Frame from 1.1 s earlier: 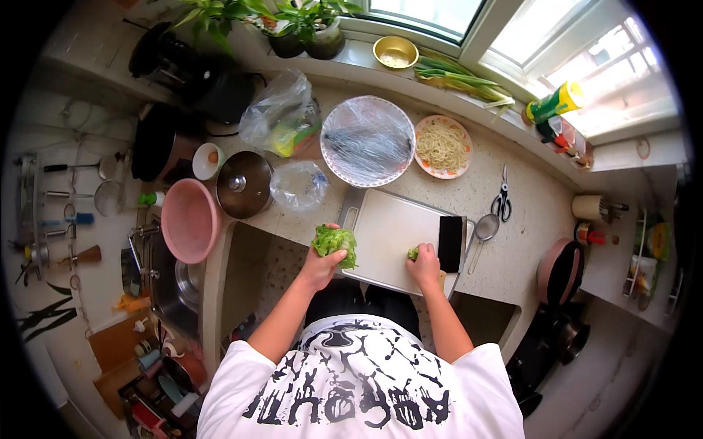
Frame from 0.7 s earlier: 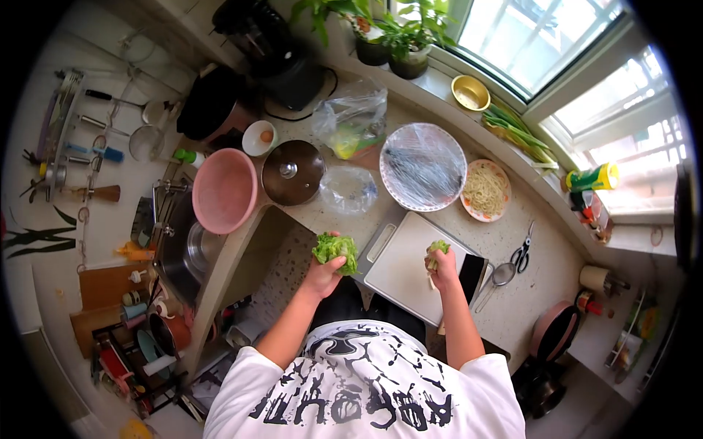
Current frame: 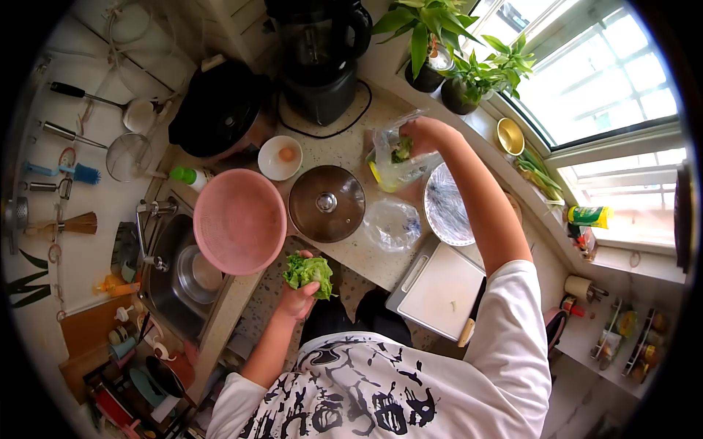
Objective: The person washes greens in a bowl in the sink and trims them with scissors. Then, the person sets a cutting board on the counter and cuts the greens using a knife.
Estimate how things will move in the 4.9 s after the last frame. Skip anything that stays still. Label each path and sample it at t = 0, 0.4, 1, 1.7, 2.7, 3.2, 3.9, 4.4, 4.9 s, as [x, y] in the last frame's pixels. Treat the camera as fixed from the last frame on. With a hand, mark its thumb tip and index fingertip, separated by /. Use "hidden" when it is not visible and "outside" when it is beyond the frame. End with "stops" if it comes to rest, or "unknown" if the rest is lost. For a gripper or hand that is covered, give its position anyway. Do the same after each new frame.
bunch of green lettuce leaves: [309, 273] [321, 262] [419, 269] [338, 264] [254, 309] [230, 366] [192, 379] [202, 337] [302, 321]
left hand: [318, 286]/[311, 256] [331, 276]/[327, 244] [425, 283]/[421, 251] [351, 275]/[338, 243] [271, 314]/[253, 294] [235, 365]/[222, 356] [197, 381]/[186, 370] [208, 340]/[198, 328] [307, 324]/[305, 309]
right hand: [412, 153]/[403, 135] [500, 165]/[498, 158] [456, 309]/[460, 306] [437, 140]/[438, 138] [269, 311]/[264, 290] [268, 338]/[261, 332] [260, 363]/[259, 357] [336, 355]/[336, 345] [425, 309]/[430, 293]

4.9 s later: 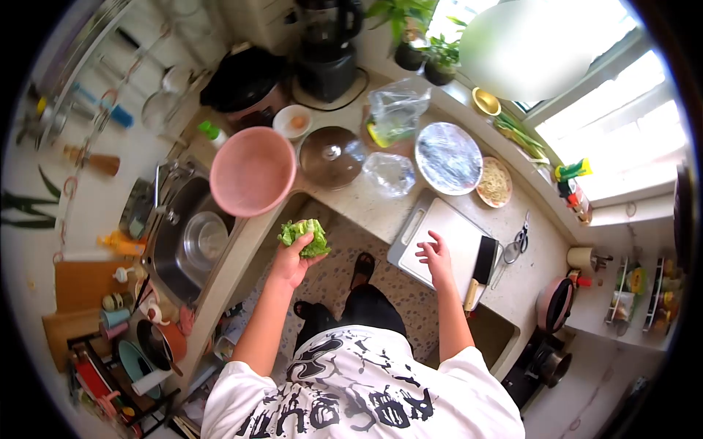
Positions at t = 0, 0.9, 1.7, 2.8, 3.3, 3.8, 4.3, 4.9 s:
bunch of green lettuce leaves: [304, 236] [377, 186] [318, 171] [362, 89] [387, 67] [381, 34] [391, 47] [433, 137]
clear plastic bag with vegetable scraps: [397, 111] [397, 111] [397, 111] [404, 109] [405, 96] [404, 62] [422, 75] [439, 83]
left hand: [309, 236]/[308, 226] [385, 188]/[379, 177] [323, 169]/[315, 163] [372, 94]/[365, 84] [398, 73]/[391, 63] [393, 41]/[385, 29] [402, 54]/[392, 40] [440, 141]/[437, 129]
right hand: [425, 245]/[429, 234] [427, 228]/[428, 224] [413, 196]/[432, 182] [404, 126]/[443, 108] [424, 99]/[425, 97] [427, 66]/[427, 64] [440, 94]/[448, 81] [469, 224]/[482, 217]

